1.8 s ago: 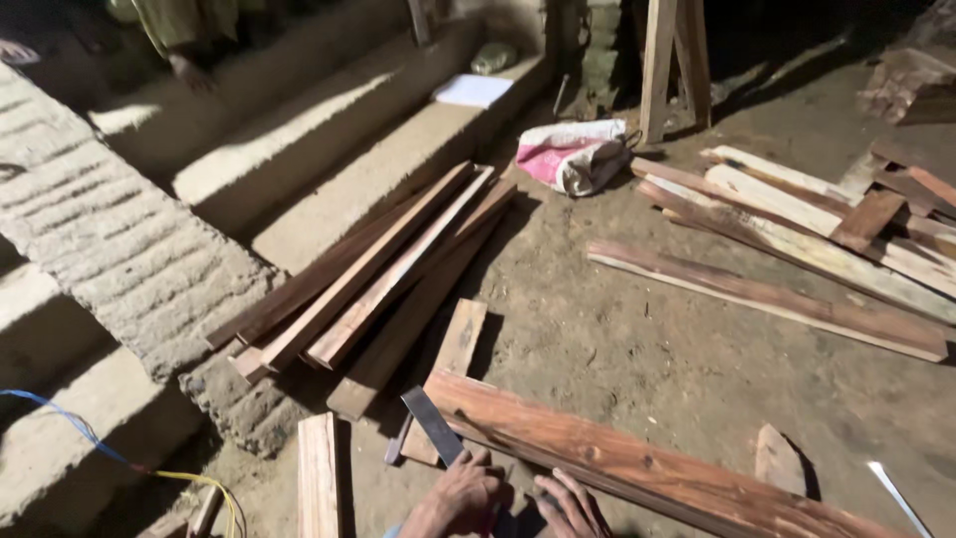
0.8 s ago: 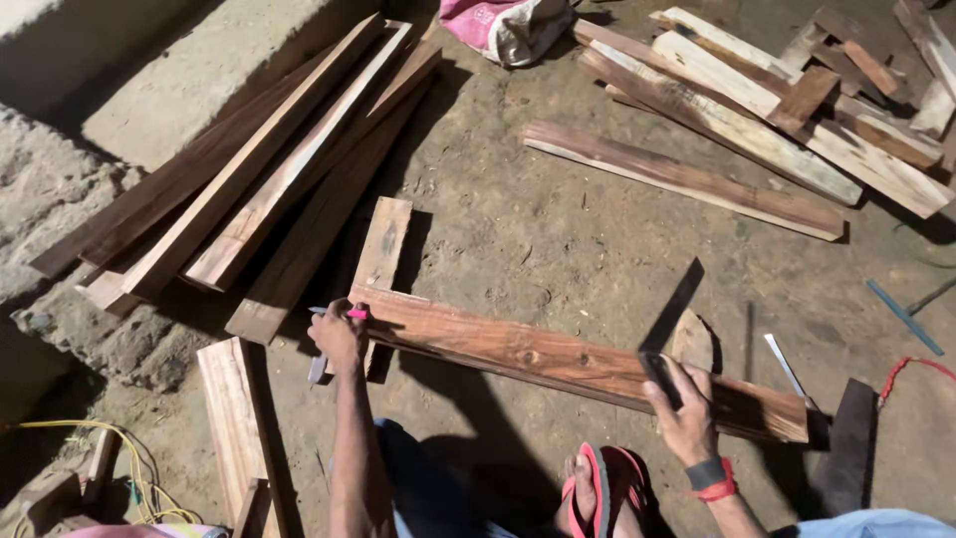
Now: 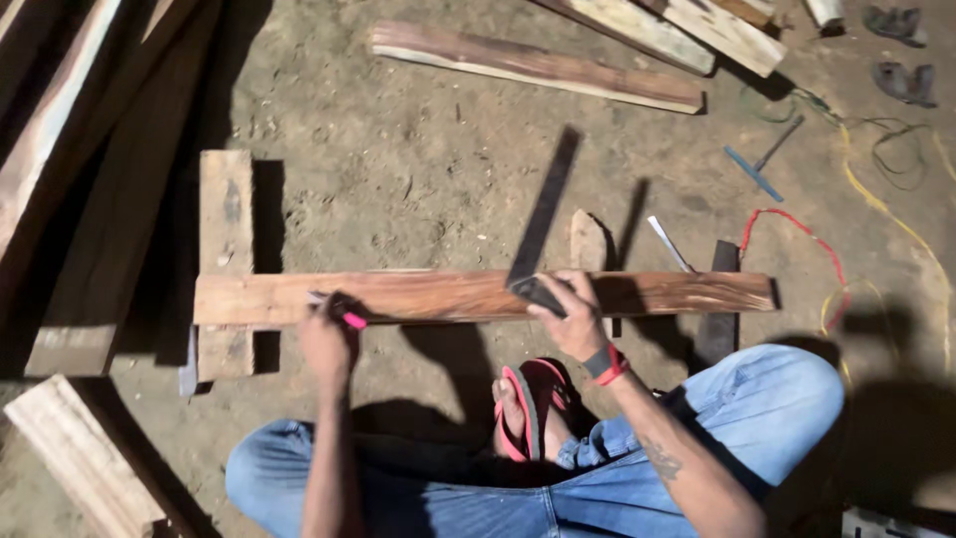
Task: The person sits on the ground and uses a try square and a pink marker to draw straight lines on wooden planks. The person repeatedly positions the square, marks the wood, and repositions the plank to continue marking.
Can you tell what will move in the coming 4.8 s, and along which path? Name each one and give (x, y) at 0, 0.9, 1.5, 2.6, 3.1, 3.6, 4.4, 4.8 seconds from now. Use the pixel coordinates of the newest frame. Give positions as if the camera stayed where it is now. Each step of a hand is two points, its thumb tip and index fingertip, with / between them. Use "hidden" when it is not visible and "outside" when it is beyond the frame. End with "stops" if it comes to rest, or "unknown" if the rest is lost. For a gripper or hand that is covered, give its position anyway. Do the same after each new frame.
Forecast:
black metal try square: (536, 233) (423, 270) (417, 273) hidden (416, 274) stops
pen with pink cap: (342, 312) (308, 380) (306, 384) hidden hidden (297, 380) (339, 357) (392, 288)
reddish-brown knotted wooden plank: (556, 294) (581, 292) stops
left hand: (349, 315)/(345, 295) (319, 358)/(296, 346) (315, 353)/(307, 339) unknown
right hand: (535, 308)/(543, 275) (449, 339)/(440, 308) (437, 341)/(429, 310) unknown

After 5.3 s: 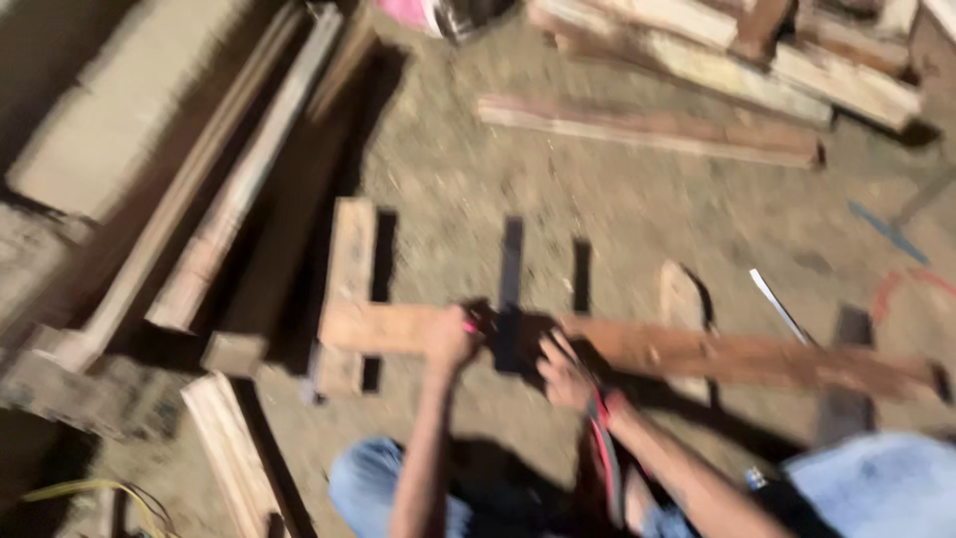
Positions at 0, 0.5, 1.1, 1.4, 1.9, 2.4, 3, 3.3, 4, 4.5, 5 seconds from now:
black metal try square: (508, 311) (503, 309) (509, 316) (506, 318) (490, 314) (488, 314) stops
pen with pink cap: (471, 326) (455, 341) (450, 354) (446, 359) (443, 357) (442, 357) (437, 346) (437, 337) (266, 176) (211, 120) (434, 322)
left hand: (486, 328)/(484, 316) (471, 330)/(470, 318) (455, 342)/(456, 321) (454, 345)/(452, 329) (458, 344)/(452, 331) (459, 341)/(452, 329) (445, 333)/(448, 316) (450, 318)/(445, 306) (308, 145)/(252, 88) (281, 124)/(238, 71) (452, 282)/(446, 277)
right hand: (540, 378)/(515, 356) (527, 374)/(519, 353) (530, 389)/(519, 355) (528, 390)/(517, 356) (514, 389)/(502, 356) (510, 387)/(498, 355) (510, 377)/(493, 344) stops

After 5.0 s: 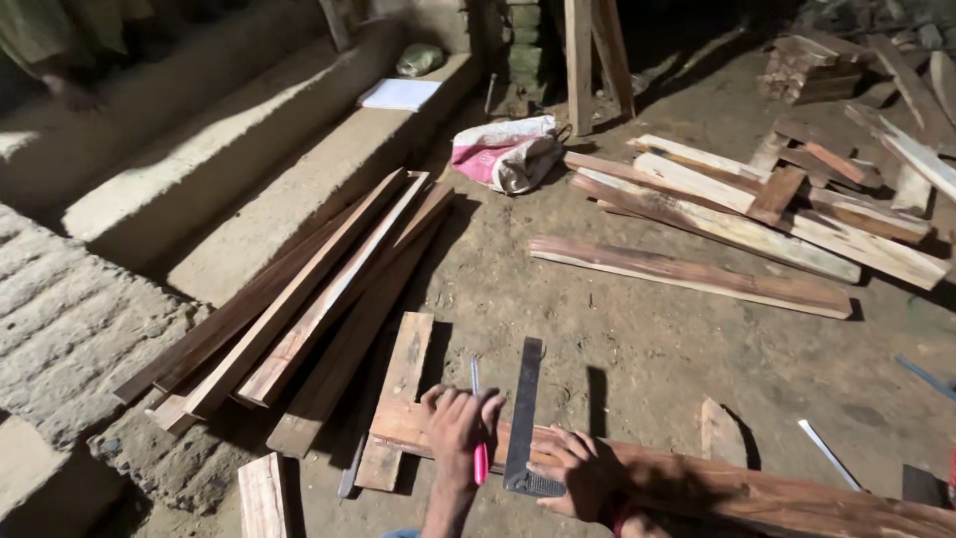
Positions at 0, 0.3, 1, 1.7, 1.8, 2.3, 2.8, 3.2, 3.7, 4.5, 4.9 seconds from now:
pen with pink cap: (480, 426) (478, 410) (468, 413) (437, 403) (431, 395) (418, 404) (439, 405) (415, 416) (459, 468) (471, 497) (504, 449)
left hand: (498, 392)/(494, 387) (499, 391)/(491, 373) (486, 394)/(477, 375) (454, 390)/(445, 362) (450, 375)/(440, 348) (444, 384)/(429, 356) (458, 386)/(440, 353) (437, 379)/(447, 352) (474, 451)/(465, 431) (477, 470)/(477, 458) (515, 444)/(513, 439)
right hand: (543, 503)/(534, 464) (545, 508)/(535, 468) (541, 503)/(531, 461) (545, 500)/(531, 461) (543, 504)/(529, 463) (543, 506)/(529, 466) (544, 505)/(533, 465) (542, 505)/(529, 464) (548, 518)/(540, 483) (561, 514)/(545, 485) (558, 519)/(559, 492)

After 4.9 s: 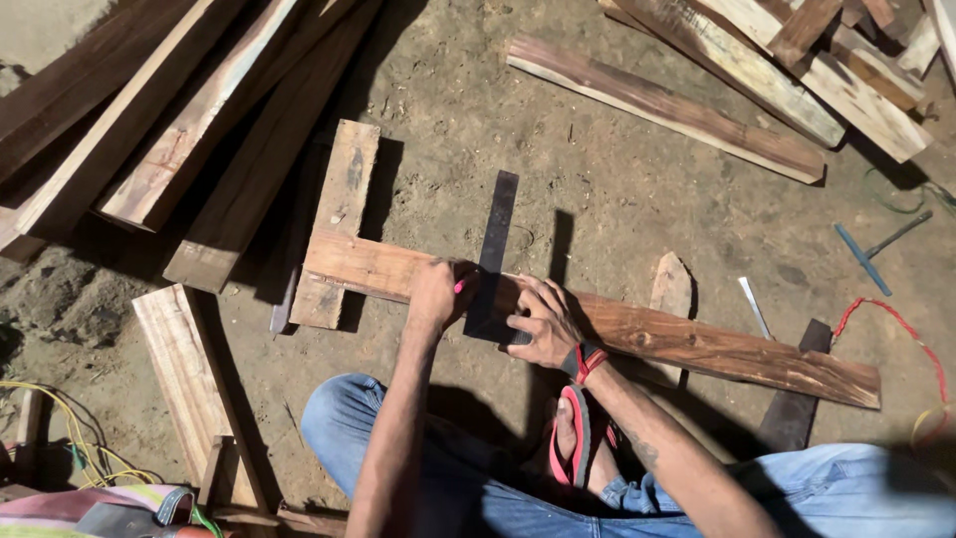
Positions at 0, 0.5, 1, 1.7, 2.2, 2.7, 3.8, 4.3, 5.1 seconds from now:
pen with pink cap: (462, 284) (452, 278) (425, 331) (374, 334) (378, 334) (378, 333) (448, 289) (415, 361) (402, 389)
left hand: (475, 280)/(473, 274) (466, 280)/(467, 272) (444, 327)/(441, 319) (381, 310)/(378, 300) (385, 309)/(382, 300) (384, 311)/(382, 300) (458, 285)/(460, 269) (442, 341)/(440, 326) (414, 363)/(405, 345)
right hand: (511, 350)/(514, 327) (507, 349)/(511, 327) (505, 346)/(494, 315) (493, 350)/(489, 317) (490, 344)/(486, 312) (490, 345)/(486, 311) (497, 347)/(499, 327) (490, 349)/(493, 314) (487, 345)/(486, 314)

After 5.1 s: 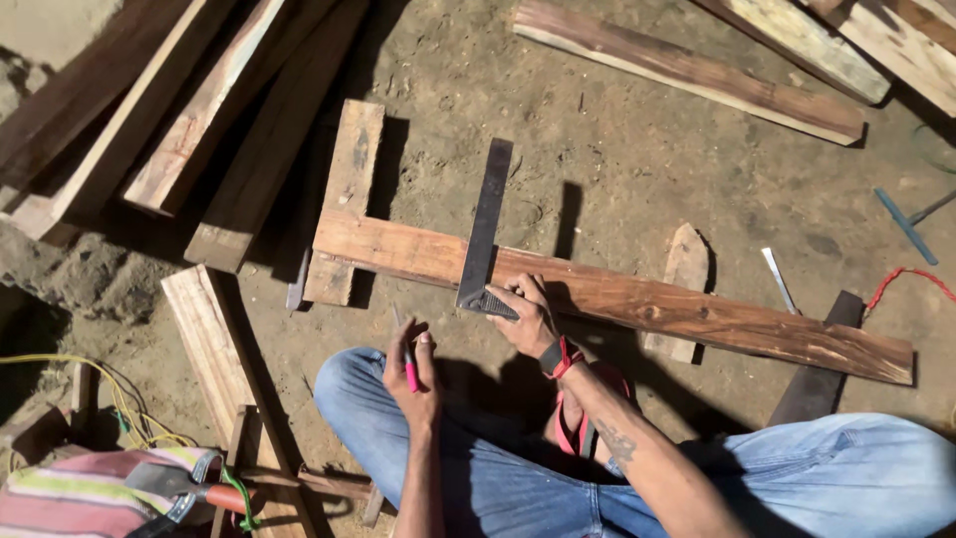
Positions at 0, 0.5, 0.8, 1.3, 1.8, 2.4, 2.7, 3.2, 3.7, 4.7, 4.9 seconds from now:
black metal try square: (481, 244) (480, 242) (480, 242) (481, 242) (482, 243) (481, 241) (483, 238) (479, 243) (562, 303) (489, 323) (463, 298)
pen with pink cap: (408, 360) (414, 355) (412, 356) (414, 356) (417, 356) (428, 292) (453, 265) (426, 336) (547, 385) (492, 399) (486, 397)
reddish-brown knotted wooden plank: (677, 312) (677, 312) (677, 312) (677, 312) (677, 312) (677, 312) (677, 312) (677, 312) (677, 312) (544, 295) (490, 285)
left hand: (418, 335)/(410, 318) (429, 335)/(419, 317) (428, 336)/(419, 318) (431, 335)/(421, 317) (430, 334)/(425, 317) (436, 271)/(437, 258) (464, 254)/(464, 239) (444, 322)/(442, 306) (579, 389)/(573, 361) (516, 392)/(501, 363) (517, 395)/(498, 367)
right hand: (492, 318)/(490, 287) (493, 319)/(489, 287) (495, 319)/(489, 287) (494, 322)/(487, 288) (492, 323)/(485, 287) (503, 318)/(491, 295) (505, 320)/(505, 303) (497, 318)/(483, 287) (572, 376)/(572, 334) (596, 315)/(579, 274) (539, 297)/(532, 261)

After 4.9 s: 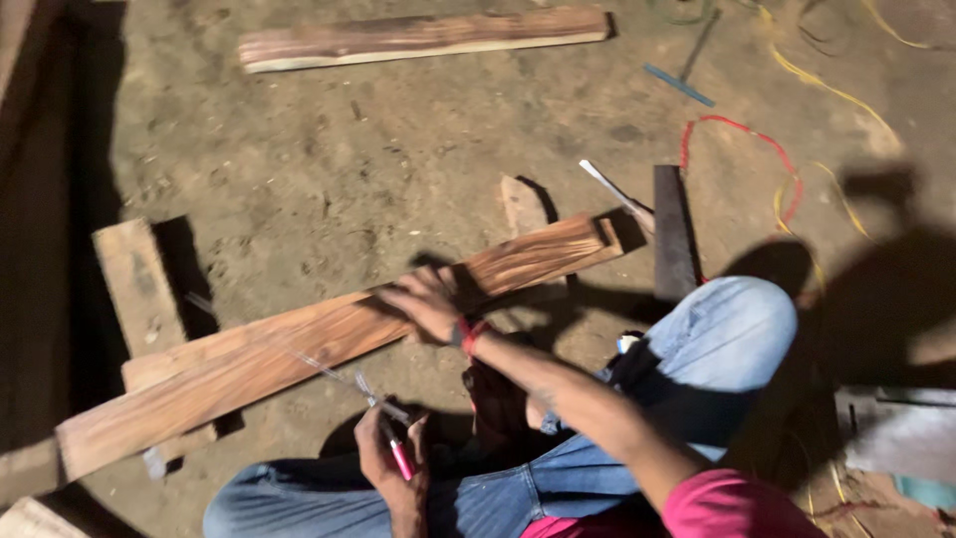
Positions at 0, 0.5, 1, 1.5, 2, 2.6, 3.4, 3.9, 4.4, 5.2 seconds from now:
black metal try square: (317, 362) (408, 373) (497, 267) (507, 259) (511, 256) (508, 257) (506, 256) (507, 255) (508, 251) (478, 270)
pen with pink cap: (390, 439) (413, 427) (614, 273) (681, 254) (668, 264) (661, 266) (553, 279) (583, 286) (559, 280) (608, 280)
reddish-brown knotted wooden plank: (341, 332) (318, 355) stops
left hand: (419, 418)/(387, 405) (447, 410)/(413, 387) (516, 355)/(500, 319) (500, 338)/(503, 308) (514, 334)/(512, 303) (510, 337)/(509, 307) (504, 344)/(508, 309) (508, 337)/(510, 306) (514, 331)/(511, 304) (483, 351)/(475, 319)
right hand: (399, 313)/(370, 287) (418, 350)/(396, 364) (629, 248)/(632, 236) (649, 247)/(636, 240) (649, 248)/(636, 240) (640, 252)/(627, 245) (533, 270)/(528, 258) (563, 279)/(560, 270) (540, 273)/(534, 265) (590, 272)/(590, 262)

